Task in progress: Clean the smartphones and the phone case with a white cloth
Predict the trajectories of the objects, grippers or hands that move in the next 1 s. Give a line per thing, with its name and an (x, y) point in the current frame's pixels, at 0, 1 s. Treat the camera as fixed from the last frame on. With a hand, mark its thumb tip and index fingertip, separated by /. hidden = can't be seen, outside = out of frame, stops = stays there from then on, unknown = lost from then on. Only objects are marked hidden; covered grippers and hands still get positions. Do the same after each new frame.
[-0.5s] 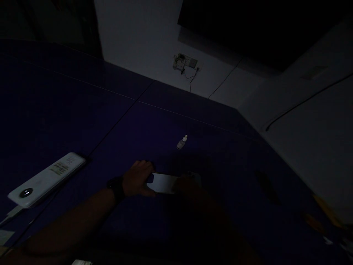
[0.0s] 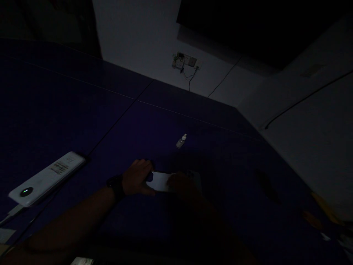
left hand: (157, 196)/(152, 175) (148, 198)/(154, 170)
right hand: (172, 187)/(167, 189) (179, 195)/(168, 194)

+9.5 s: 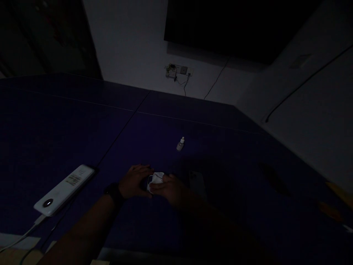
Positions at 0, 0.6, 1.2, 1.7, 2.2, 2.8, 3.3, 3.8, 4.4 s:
phone case: (161, 183) (159, 183) (157, 191) stops
white cloth: hidden (169, 186) (166, 178) (169, 172) (168, 168) (168, 170) (169, 170) (169, 173) (166, 189)
left hand: (152, 201)/(156, 175) (154, 211)/(152, 184) (149, 228)/(165, 176) (154, 229)/(165, 179) (154, 227)/(165, 179) stops

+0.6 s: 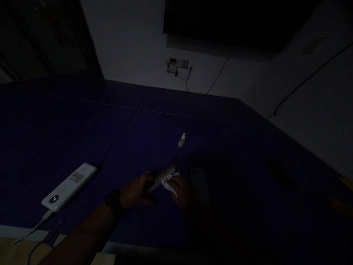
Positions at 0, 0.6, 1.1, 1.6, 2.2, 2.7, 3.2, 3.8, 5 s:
phone case: (161, 179) (158, 187) stops
white cloth: (170, 183) (167, 174) (170, 169) (169, 164) (169, 166) (170, 167) (170, 169) (168, 185) (168, 176)
left hand: (155, 206)/(153, 181) (151, 223)/(166, 172) (155, 224)/(165, 175) stops
right hand: (174, 192)/(163, 183) (164, 188)/(158, 187) (165, 179)/(157, 178) (164, 177)/(161, 179) (163, 178)/(159, 179) (163, 180)/(160, 180) (163, 180)/(159, 182) (158, 200)/(158, 203) (161, 193)/(158, 194)

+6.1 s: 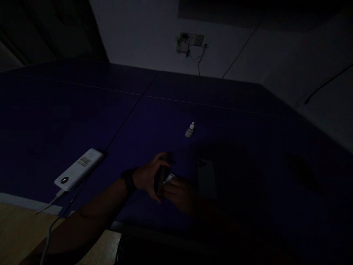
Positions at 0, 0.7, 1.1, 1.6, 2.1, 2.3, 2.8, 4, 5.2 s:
phone case: (161, 178) (161, 180) (161, 180) (161, 181) (163, 172) (167, 169) (165, 170) (164, 171) (164, 173)
white cloth: (169, 179) (170, 180) (170, 180) (169, 180) (171, 169) (176, 183) (175, 165) (174, 167) (172, 170)
left hand: (158, 206)/(171, 167) (157, 210)/(170, 169) (157, 210)/(171, 169) (157, 210)/(171, 169) (154, 187)/(170, 156) (164, 195)/(171, 157) (164, 196)/(170, 163) (163, 198)/(170, 164) (162, 199)/(170, 167)
right hand: (162, 193)/(161, 196) (161, 194)/(162, 196) (162, 195)/(163, 197) (160, 196)/(161, 198) (167, 185)/(164, 186) (165, 184)/(165, 185) (172, 175)/(165, 174) (165, 180)/(160, 181) (163, 185)/(159, 186)

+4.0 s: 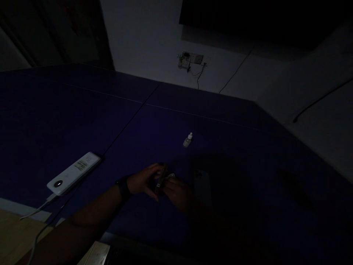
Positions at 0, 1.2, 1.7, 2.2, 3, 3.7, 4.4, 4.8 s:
phone case: (161, 180) (161, 182) (160, 181) (159, 178) (157, 187) stops
white cloth: (170, 176) (168, 180) (168, 179) (168, 186) (169, 201) (167, 172) (168, 171) (167, 175)
left hand: (158, 208)/(167, 173) (157, 209)/(167, 176) (157, 210)/(167, 175) (158, 203)/(167, 168) (148, 228)/(167, 168) stops
right hand: (161, 190)/(156, 190) (158, 194)/(154, 195) (158, 195)/(153, 194) (159, 200)/(157, 199) (166, 202)/(161, 200) (162, 182)/(160, 185) (162, 182)/(162, 184) (161, 185)/(161, 187)

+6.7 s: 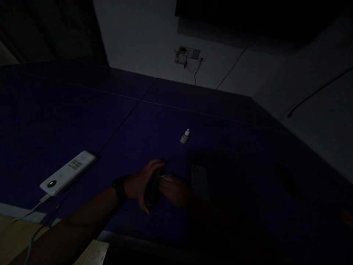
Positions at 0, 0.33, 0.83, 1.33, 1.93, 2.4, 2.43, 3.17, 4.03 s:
phone case: (153, 188) (154, 186) (154, 186) (153, 187) (153, 186) (153, 186) (153, 187) (153, 186) (154, 181)
white cloth: (164, 176) (165, 169) (164, 173) (162, 179) hidden hidden hidden hidden (157, 195)
left hand: (147, 224)/(165, 166) (148, 221)/(164, 165) (147, 221)/(164, 166) (147, 223)/(165, 167) (148, 221)/(165, 167) (148, 221)/(165, 168) (148, 221)/(165, 168) (146, 221)/(164, 167) (145, 196)/(163, 164)
right hand: (156, 189)/(157, 192) (157, 183)/(158, 185) (157, 185)/(157, 187) (155, 191)/(157, 193) (152, 203)/(152, 205) (153, 199)/(152, 201) (153, 197)/(153, 199) (151, 203)/(150, 203) (154, 197)/(153, 200)

